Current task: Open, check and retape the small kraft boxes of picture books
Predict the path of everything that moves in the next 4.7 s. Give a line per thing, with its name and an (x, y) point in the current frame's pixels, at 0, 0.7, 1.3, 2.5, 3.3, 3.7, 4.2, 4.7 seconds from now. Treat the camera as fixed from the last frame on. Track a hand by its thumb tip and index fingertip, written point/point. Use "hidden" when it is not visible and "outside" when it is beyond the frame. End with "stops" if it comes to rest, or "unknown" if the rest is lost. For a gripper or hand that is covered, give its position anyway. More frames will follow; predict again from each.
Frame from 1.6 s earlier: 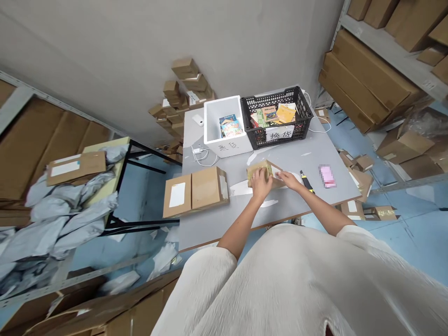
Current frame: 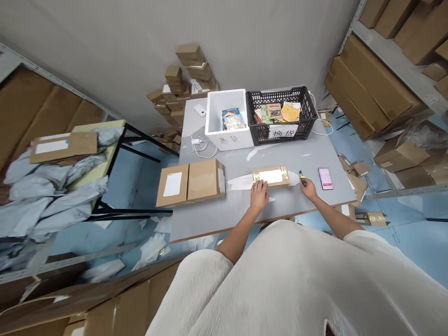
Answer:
black and yellow utility knife: (303, 179) (303, 180) (286, 166) (269, 175) (269, 174) (273, 175) (287, 173) (302, 171)
right hand: (302, 185)/(300, 180) (303, 188)/(304, 183) (285, 169)/(285, 168) (271, 177)/(270, 176) (272, 177)/(272, 176) (274, 176)/(275, 176) (291, 172)/(290, 174) (307, 171)/(305, 172)

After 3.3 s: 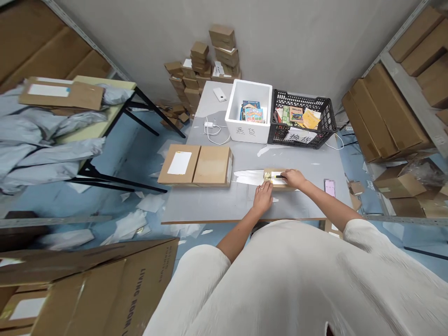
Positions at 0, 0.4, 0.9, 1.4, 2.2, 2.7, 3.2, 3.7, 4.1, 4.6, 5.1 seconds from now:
black and yellow utility knife: (281, 175) (284, 177) (298, 178) (313, 179) (312, 186) (306, 183) (307, 190) (306, 189) (307, 194) (307, 188) (304, 191)
left hand: (269, 196)/(274, 183) (271, 195)/(273, 182) (271, 194)/(272, 181) (273, 194)/(275, 183) (287, 189)/(288, 181) (280, 192)/(283, 183) (280, 192)/(283, 183) (281, 192)/(284, 184) (281, 191)/(284, 183) (280, 180)/(286, 173) (281, 181)/(286, 174)
right hand: (283, 178)/(282, 178) (285, 178)/(284, 178) (302, 178)/(299, 179) (316, 180)/(313, 181) (311, 189)/(309, 190) (305, 186)/(302, 186) (302, 190)/(304, 194) (303, 191)/(303, 194) (303, 194)/(306, 198) (307, 188)/(302, 187) (304, 194)/(300, 188)

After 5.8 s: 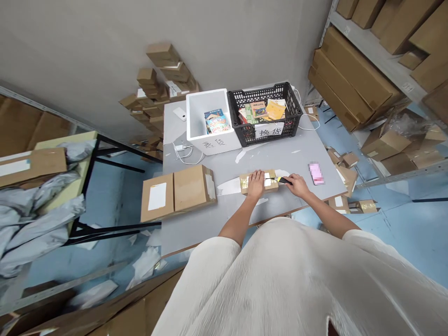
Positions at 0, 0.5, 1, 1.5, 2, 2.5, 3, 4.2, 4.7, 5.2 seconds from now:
black and yellow utility knife: (284, 180) (288, 176) (287, 171) (271, 171) (280, 172) (280, 174) (276, 174) (280, 174) (282, 178) (282, 182)
left hand: (263, 181)/(265, 171) (263, 181)/(264, 171) (265, 185)/(262, 176) (255, 190)/(257, 185) (271, 178)/(259, 167) (260, 196)/(270, 178) (255, 191)/(258, 173) (261, 189)/(264, 179) stops
right hand: (287, 183)/(283, 177) (290, 179)/(286, 173) (288, 175)/(286, 170) (272, 175)/(271, 173) (278, 176)/(279, 174) (279, 176)/(280, 175) (274, 174)/(275, 174) (281, 176)/(281, 177) (279, 181)/(284, 183) (278, 185)/(282, 186)

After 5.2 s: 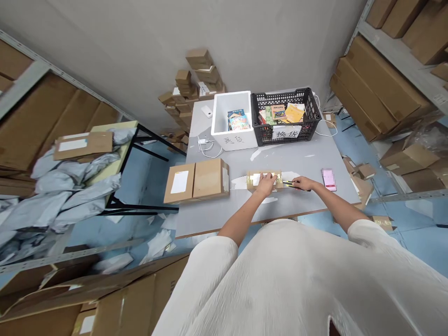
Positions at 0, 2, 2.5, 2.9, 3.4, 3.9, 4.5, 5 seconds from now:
small taped kraft box: (265, 180) (266, 180) (278, 179) (277, 177) (280, 179) stops
black and yellow utility knife: (294, 184) (284, 178) (298, 174) (299, 173) (300, 172) (282, 179) (278, 178) (298, 174)
left hand: (272, 188)/(277, 179) (259, 190)/(250, 176) (269, 183)/(261, 172) (270, 189)/(261, 178) (265, 185)/(266, 180) (267, 187)/(269, 185) stops
right hand: (289, 186)/(293, 188) (283, 181)/(284, 180) (297, 176)/(297, 176) unknown

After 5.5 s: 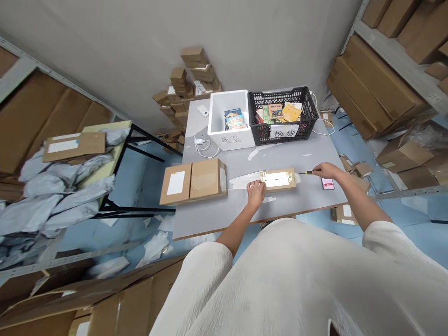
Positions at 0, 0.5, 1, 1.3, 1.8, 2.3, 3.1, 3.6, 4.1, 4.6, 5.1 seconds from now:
small taped kraft box: (278, 178) (276, 179) (274, 179) (274, 180) (274, 179) (274, 179) (274, 179) (275, 179) (275, 175) (283, 166) (284, 166)
black and yellow utility knife: (311, 173) (307, 176) (299, 175) (299, 175) (307, 186) (305, 182) (306, 175) (287, 171) (287, 171) (296, 172) (304, 175)
left hand: (264, 188)/(268, 184) (285, 188)/(285, 179) (282, 190)/(283, 182) (281, 189)/(282, 181) (282, 188)/(282, 178) (278, 180)/(282, 170) (280, 180)/(282, 168) (277, 188)/(275, 177) (269, 183)/(267, 173) (287, 176)/(279, 165) (296, 177)/(282, 162)
right hand: (310, 174)/(313, 176) (308, 179)/(308, 180) (301, 177)/(300, 178) (301, 176)/(300, 178) (303, 188)/(307, 190) (305, 184)/(301, 182) (308, 180)/(306, 173) (288, 176)/(287, 171) (287, 176)/(287, 172) (293, 172)/(296, 173) (299, 170)/(302, 171)

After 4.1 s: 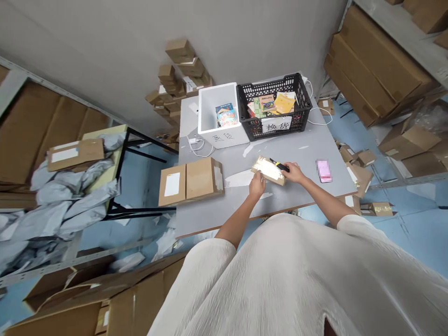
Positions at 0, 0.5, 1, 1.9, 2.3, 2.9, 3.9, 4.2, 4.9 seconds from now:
small taped kraft box: (270, 171) (277, 161) (279, 160) (261, 172) stops
black and yellow utility knife: (281, 166) (291, 166) (299, 169) (285, 176) (288, 168) (285, 166) (289, 172) stops
left hand: (264, 179)/(262, 170) (282, 171)/(274, 160) (291, 171)/(276, 157) (260, 184)/(266, 170) (269, 180)/(272, 170) (269, 181)/(272, 172) (266, 172)/(267, 160) stops
right hand: (282, 172)/(281, 167) (287, 167)/(291, 167) (293, 164)/(297, 165) (277, 172)/(281, 172) (287, 169)/(290, 173) (285, 169)/(285, 168) (289, 175)/(285, 172) stops

